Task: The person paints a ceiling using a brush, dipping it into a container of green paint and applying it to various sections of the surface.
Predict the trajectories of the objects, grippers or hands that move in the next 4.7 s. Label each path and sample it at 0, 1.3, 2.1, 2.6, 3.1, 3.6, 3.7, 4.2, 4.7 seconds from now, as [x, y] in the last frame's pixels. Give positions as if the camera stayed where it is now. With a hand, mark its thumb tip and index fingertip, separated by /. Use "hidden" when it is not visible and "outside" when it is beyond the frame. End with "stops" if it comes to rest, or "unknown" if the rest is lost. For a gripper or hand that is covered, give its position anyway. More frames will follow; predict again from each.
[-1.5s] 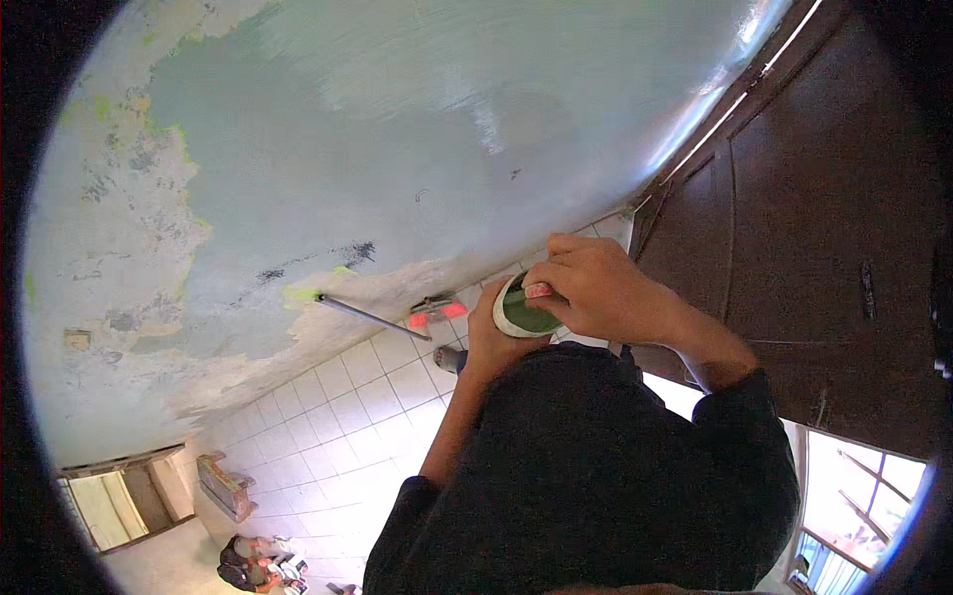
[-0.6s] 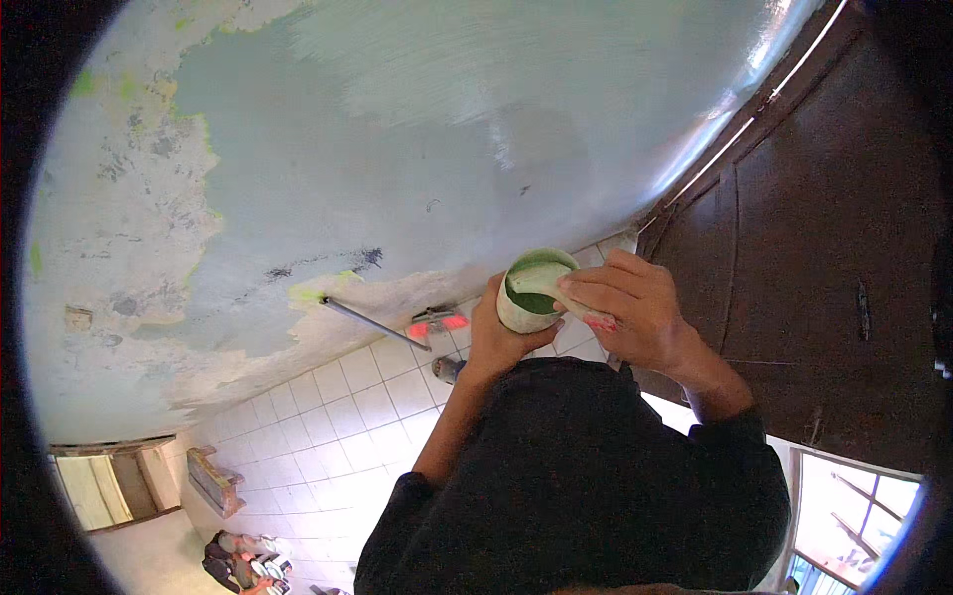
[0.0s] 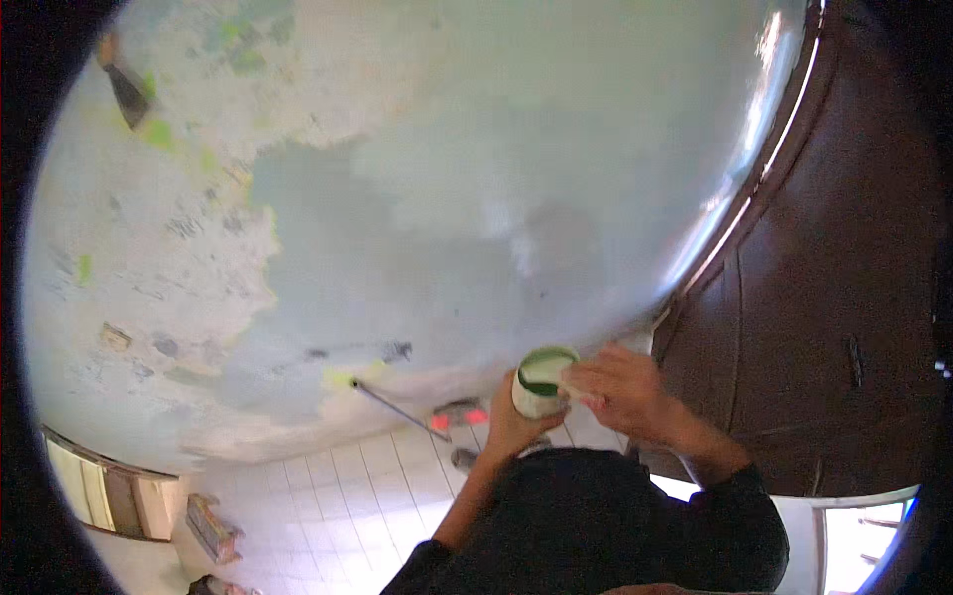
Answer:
white cup of green paint: [543, 382] [507, 389] [481, 415] [495, 406] [551, 315] [578, 223] [549, 227] [532, 251] [537, 255]
paintbrush with red-tipped handle: [566, 381] [517, 400] [509, 349] [534, 344] [644, 158] outside hidden hidden hidden
left hand: [569, 409]/[535, 369] [540, 423]/[504, 375] [504, 454]/[469, 401] [519, 449]/[489, 394] [577, 359]/[544, 307] [605, 266]/[566, 221] [591, 267]/[549, 224] [561, 291]/[529, 249] [566, 295]/[528, 252]
right hand: [583, 397]/[572, 378] [523, 419]/[525, 407] [523, 308]/[530, 308] [561, 309]/[554, 321] [691, 148]/[692, 137] unknown

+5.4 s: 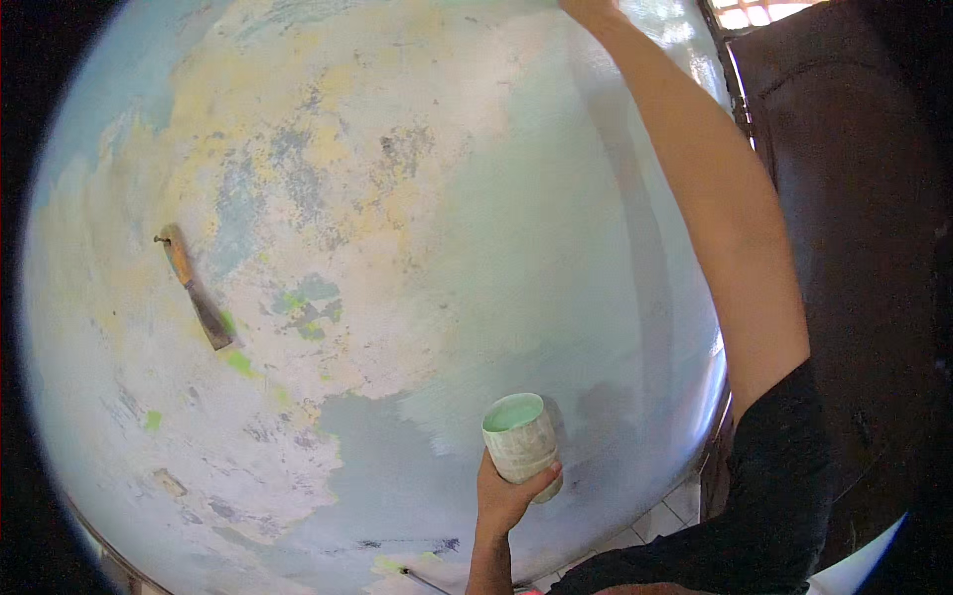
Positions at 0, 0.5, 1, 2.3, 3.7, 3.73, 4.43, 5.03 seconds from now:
white cup of green paint: [520, 439] [543, 432] [545, 440] [551, 439] [533, 467] [525, 472] [543, 463] [544, 467]
left hand: [564, 465]/[529, 432] [573, 463]/[536, 433] [572, 473]/[535, 442] [586, 467]/[550, 438] [566, 500]/[533, 466] [559, 502]/[526, 469] [575, 493]/[542, 461] [577, 500]/[544, 465]
right hand: outside outside outside outside outside [354, 15]/outside outside [252, 82]/[241, 64]

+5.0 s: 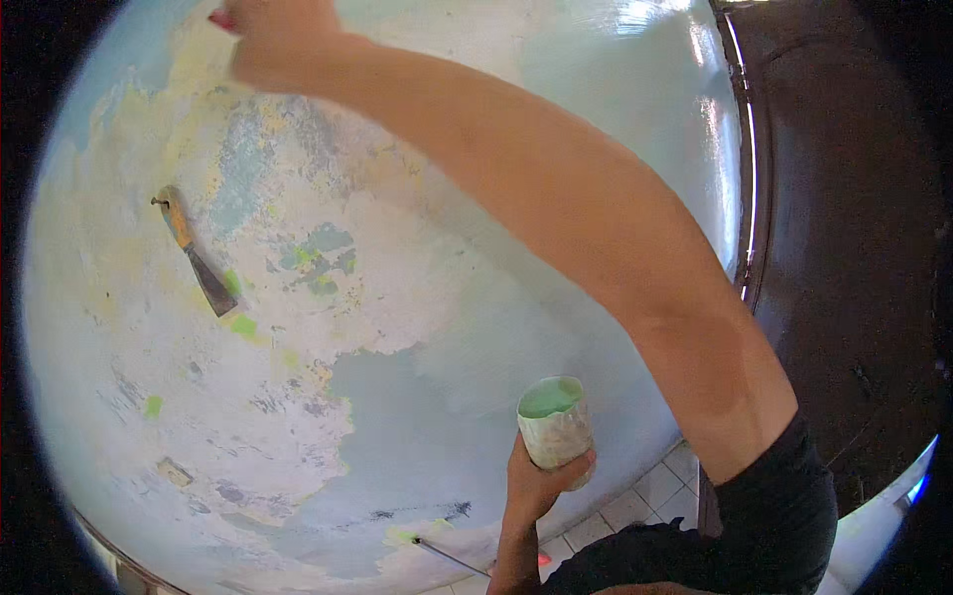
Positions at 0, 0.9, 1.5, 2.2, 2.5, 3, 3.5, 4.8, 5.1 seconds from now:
white cup of green paint: [555, 424] [565, 417] [546, 437] [548, 443] [558, 439] [547, 435] [542, 441] [539, 438] [557, 430]
paintbrush with red-tipped handle: [225, 19] [233, 52] [240, 75] [274, 69] [183, 69] hidden hidden [172, 57] outside
left hand: [592, 454]/[554, 423] [600, 447]/[564, 416] [579, 465]/[542, 434] [580, 474]/[547, 442] [592, 468]/[556, 435] [578, 464]/[541, 433] [574, 468]/[536, 441] [576, 465]/[536, 436] [591, 458]/[552, 429]
right hand: [248, 44]/[237, 29] outside [241, 67]/[235, 46] [298, 83]/[289, 52] [181, 91]/[179, 77] outside outside [168, 100]/[159, 73] outside

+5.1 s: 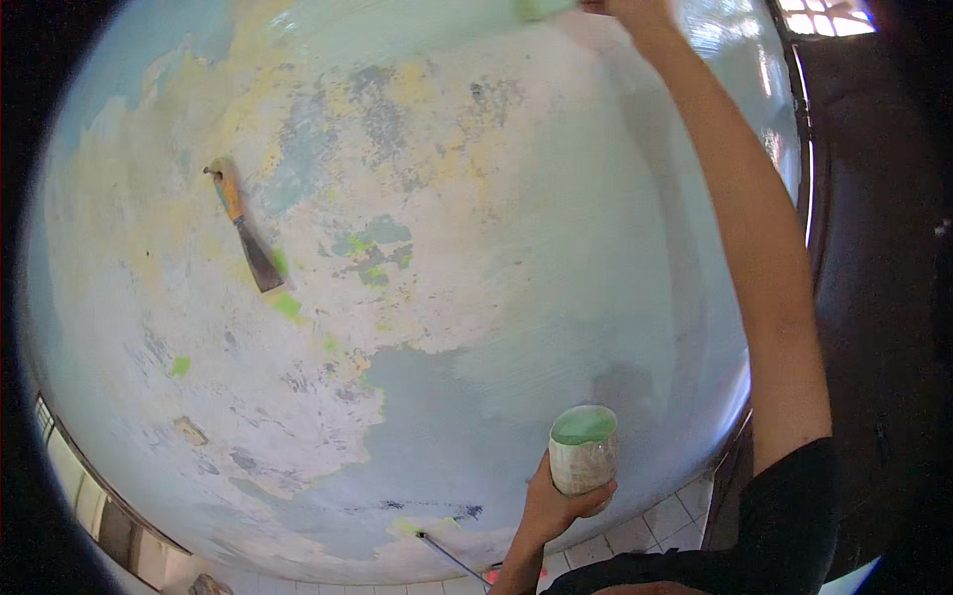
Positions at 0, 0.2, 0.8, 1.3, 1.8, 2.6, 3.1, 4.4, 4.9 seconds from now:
white cup of green paint: [584, 451] [590, 451] [599, 459] [571, 468] [566, 473] [600, 466] [609, 468] [563, 570] [561, 575]
paintbrush with red-tipped handle: [570, 6] [675, 13] [260, 63] [653, 32] [260, 73] [383, 61] [464, 68] [567, 567] [558, 572]
left hand: [612, 484]/[578, 448] [618, 485]/[585, 446] [625, 497]/[601, 457] [598, 505]/[567, 469] [595, 508]/[563, 471] [634, 496]/[594, 464] [645, 492]/[605, 463] [585, 592]/[546, 553] [592, 594]/[548, 556]
right hand: outside outside [272, 101]/[260, 90] [678, 9]/[681, 11] [280, 98]/[282, 83] [587, 14]/[585, 9] [477, 68]/[491, 64] [579, 576]/[574, 563] [568, 581]/[558, 569]

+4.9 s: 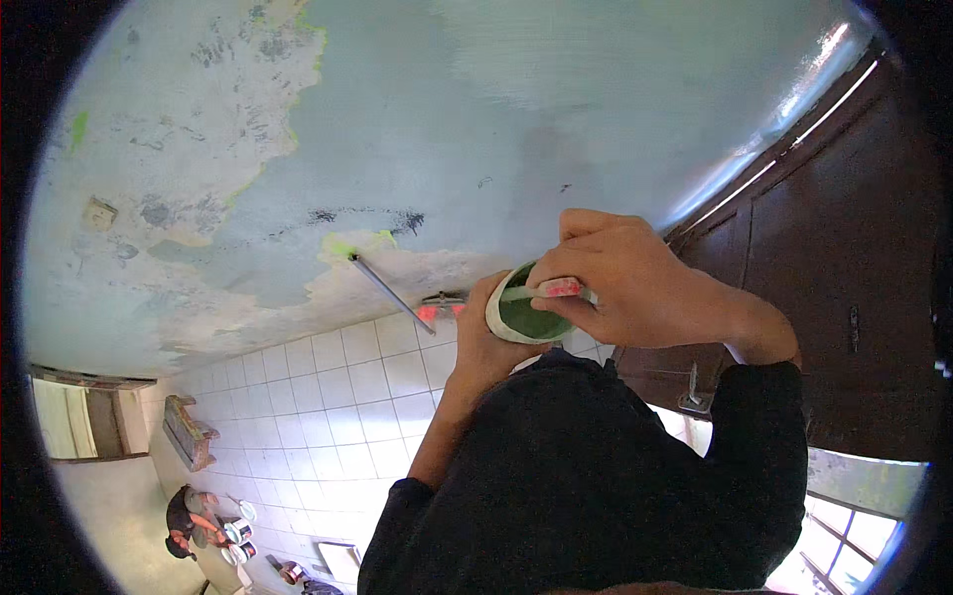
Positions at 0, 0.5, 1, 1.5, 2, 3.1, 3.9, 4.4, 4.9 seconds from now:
white cup of green paint: [523, 305] [531, 295] [537, 282] [535, 279] [539, 282] [540, 292] [509, 281] [485, 231] [485, 217]
paintbrush with red-tipped handle: [542, 290] [570, 281] [569, 290] [563, 287] [582, 235] [597, 224] [561, 182] hidden hidden
left hand: [556, 339]/[509, 276] [560, 330]/[515, 269] [564, 323]/[516, 258] [561, 323]/[515, 259] [558, 326]/[515, 263] [564, 339]/[525, 269] [534, 333]/[493, 270] [526, 279]/[475, 225] [523, 264]/[475, 218]
right hand: [552, 307]/[542, 285] [581, 299]/[571, 276] [587, 316]/[572, 291] [583, 316]/[568, 287] [583, 230]/[591, 218] [633, 165]/[625, 176] [604, 165]/[593, 158] unknown

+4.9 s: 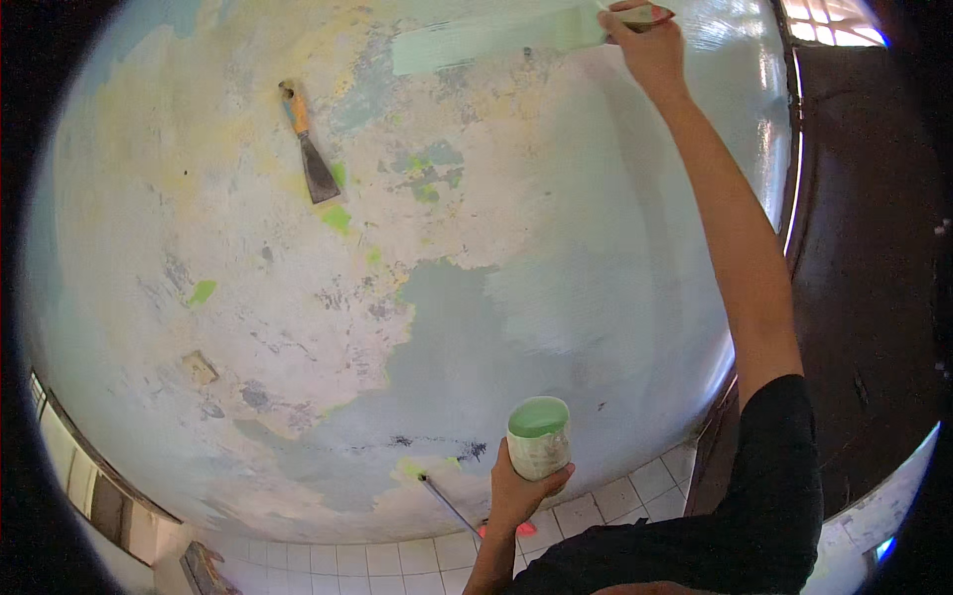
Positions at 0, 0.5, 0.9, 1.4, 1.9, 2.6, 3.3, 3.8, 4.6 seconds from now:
white cup of green paint: [539, 437] [531, 453] [532, 451] [538, 452] [524, 459] [522, 463] [518, 463] [506, 471] [499, 449]
paintbrush with red-tipped handle: [603, 22] [357, 37] [476, 18] [668, 34] [404, 52] [509, 57] [676, 36] hidden hidden
left hand: [570, 466]/[532, 439] [565, 481]/[528, 450] [563, 481]/[526, 449] [570, 481]/[533, 448] [558, 487]/[520, 455] [557, 491]/[520, 459] [549, 491]/[512, 461] [543, 497]/[502, 470] [536, 476]/[498, 451]
right hand: [607, 11]/[611, 12] [376, 39]/[379, 41] [483, 4]/[492, 10] [662, 25]/[666, 27] [385, 55]/[399, 51] [505, 50]/[510, 52] [658, 27]/[664, 35] outside outside

